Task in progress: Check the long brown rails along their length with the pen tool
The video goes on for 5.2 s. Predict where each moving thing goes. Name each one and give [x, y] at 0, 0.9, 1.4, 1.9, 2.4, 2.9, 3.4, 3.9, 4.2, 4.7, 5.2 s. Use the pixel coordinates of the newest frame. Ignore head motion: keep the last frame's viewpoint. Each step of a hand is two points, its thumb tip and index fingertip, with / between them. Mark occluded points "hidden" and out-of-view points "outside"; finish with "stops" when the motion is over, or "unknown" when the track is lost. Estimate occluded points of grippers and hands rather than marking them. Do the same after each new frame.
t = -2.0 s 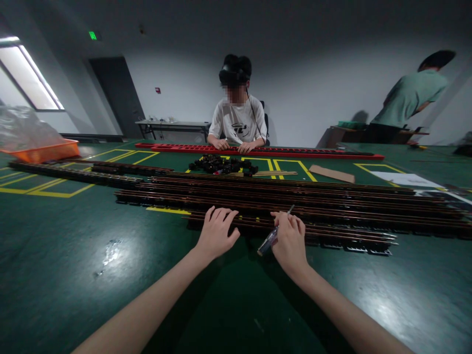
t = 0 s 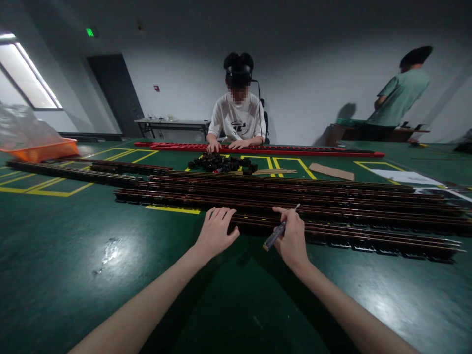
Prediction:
clear-handled pen tool: [279, 231] [297, 238] [288, 233] [279, 219] [283, 222] [278, 222] [277, 226] [274, 225] [275, 224] [277, 222] [280, 220]
long dark brown rail with copper strips: [324, 234] [327, 235] [332, 234] stops
left hand: [237, 225]/[236, 212] [238, 226]/[236, 211] [246, 230]/[241, 219] [248, 229]/[243, 219] [235, 213]/[238, 217] [234, 212]/[240, 216] [234, 212]/[241, 213] [234, 213]/[242, 213] [234, 213]/[242, 214] [233, 213]/[241, 214] [239, 226]/[244, 214]
right hand: [280, 232]/[278, 223] [280, 213]/[272, 208] [267, 216]/[268, 218] [259, 212]/[259, 216] [260, 215]/[261, 218] [256, 220]/[258, 223] [255, 221]/[255, 225] [253, 222]/[251, 224] [255, 220]/[253, 225] [255, 218]/[254, 222] [257, 215]/[259, 217]

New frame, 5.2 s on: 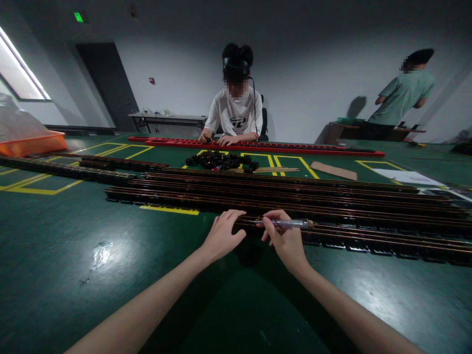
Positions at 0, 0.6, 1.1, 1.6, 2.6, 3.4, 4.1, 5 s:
long dark brown rail with copper strips: [344, 238] [342, 240] [338, 239] [333, 238] [331, 238] [329, 237] [326, 237] [316, 235]
left hand: [241, 228]/[246, 215] [250, 233]/[244, 219] [248, 232]/[240, 219] [244, 229]/[239, 215] [240, 226]/[236, 214] [238, 224]/[236, 212] [237, 224]/[239, 212] [227, 224]/[237, 211]

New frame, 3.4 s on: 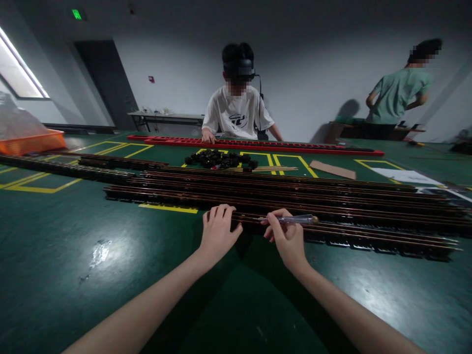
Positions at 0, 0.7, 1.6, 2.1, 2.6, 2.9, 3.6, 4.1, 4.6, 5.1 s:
long dark brown rail with copper strips: [327, 235] [323, 235] [314, 233] [309, 232] stops
left hand: [237, 222]/[235, 211] [236, 222]/[237, 210] [226, 223]/[236, 210] [226, 222]/[238, 210] [242, 224]/[239, 211] stops

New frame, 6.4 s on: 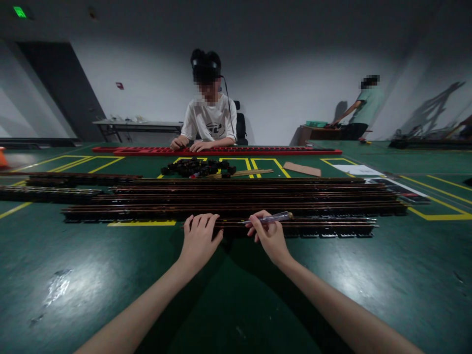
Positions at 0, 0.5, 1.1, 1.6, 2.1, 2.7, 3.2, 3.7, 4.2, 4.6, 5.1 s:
long dark brown rail with copper strips: [280, 228] [279, 228] [275, 228] [271, 228] [269, 228] stops
left hand: [219, 228]/[218, 217] [220, 228]/[218, 217] [215, 227]/[217, 216] [210, 228]/[217, 216] [207, 228]/[217, 215] [216, 230]/[219, 216] [224, 230]/[216, 217] stops

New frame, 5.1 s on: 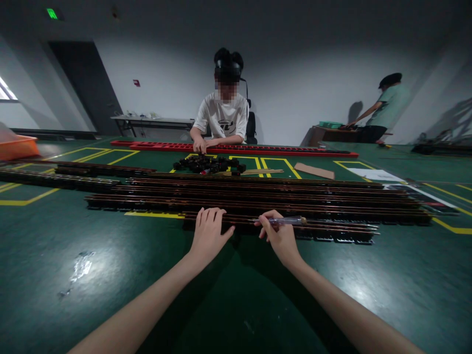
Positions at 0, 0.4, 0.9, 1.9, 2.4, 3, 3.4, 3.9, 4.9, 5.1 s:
clear-handled pen tool: [282, 221] [285, 219] [285, 219] [290, 219] [292, 218] [293, 219] [294, 217] [290, 218] stops
long dark brown rail with copper strips: [277, 228] [274, 228] [270, 227] [272, 227] [271, 227] [271, 227] [270, 227] [261, 225] stops
left hand: [232, 225]/[225, 214] [228, 224]/[225, 211] [225, 224]/[226, 212] [226, 225]/[229, 213] [225, 225]/[228, 213] [226, 226]/[229, 214] [225, 225]/[229, 213] [219, 225]/[229, 212] [233, 226]/[229, 213] [233, 226]/[229, 214]
right hand: [259, 215]/[260, 222] [262, 214]/[262, 222] [262, 214]/[262, 221] [269, 214]/[268, 221] [270, 213]/[270, 220] [271, 215]/[270, 221] [271, 214]/[270, 220] [268, 215]/[268, 220] [265, 216]/[264, 221] [265, 216]/[264, 221]

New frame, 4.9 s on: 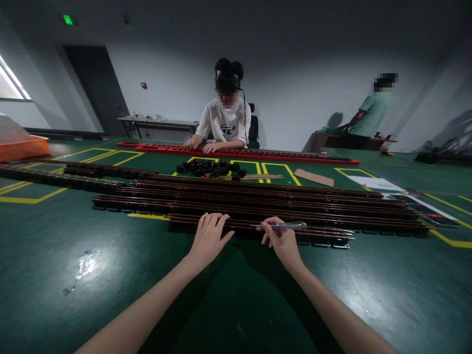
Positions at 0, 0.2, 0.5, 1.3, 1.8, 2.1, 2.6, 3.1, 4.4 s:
clear-handled pen tool: [283, 226] [283, 226] [284, 226] [289, 225] [290, 223] [290, 224] [291, 223] [290, 223] [296, 228]
left hand: [231, 231]/[228, 218] [231, 230]/[228, 218] [229, 229]/[226, 218] [224, 229]/[228, 216] [226, 229]/[230, 218] [230, 231]/[230, 220] [240, 233]/[238, 219] stops
right hand: [262, 223]/[261, 227] [262, 222]/[261, 227] [262, 221]/[262, 226] [268, 220]/[267, 225] [270, 218]/[269, 225] [269, 218]/[268, 225] [270, 218]/[268, 224] [270, 219]/[269, 226] [274, 222]/[273, 226]

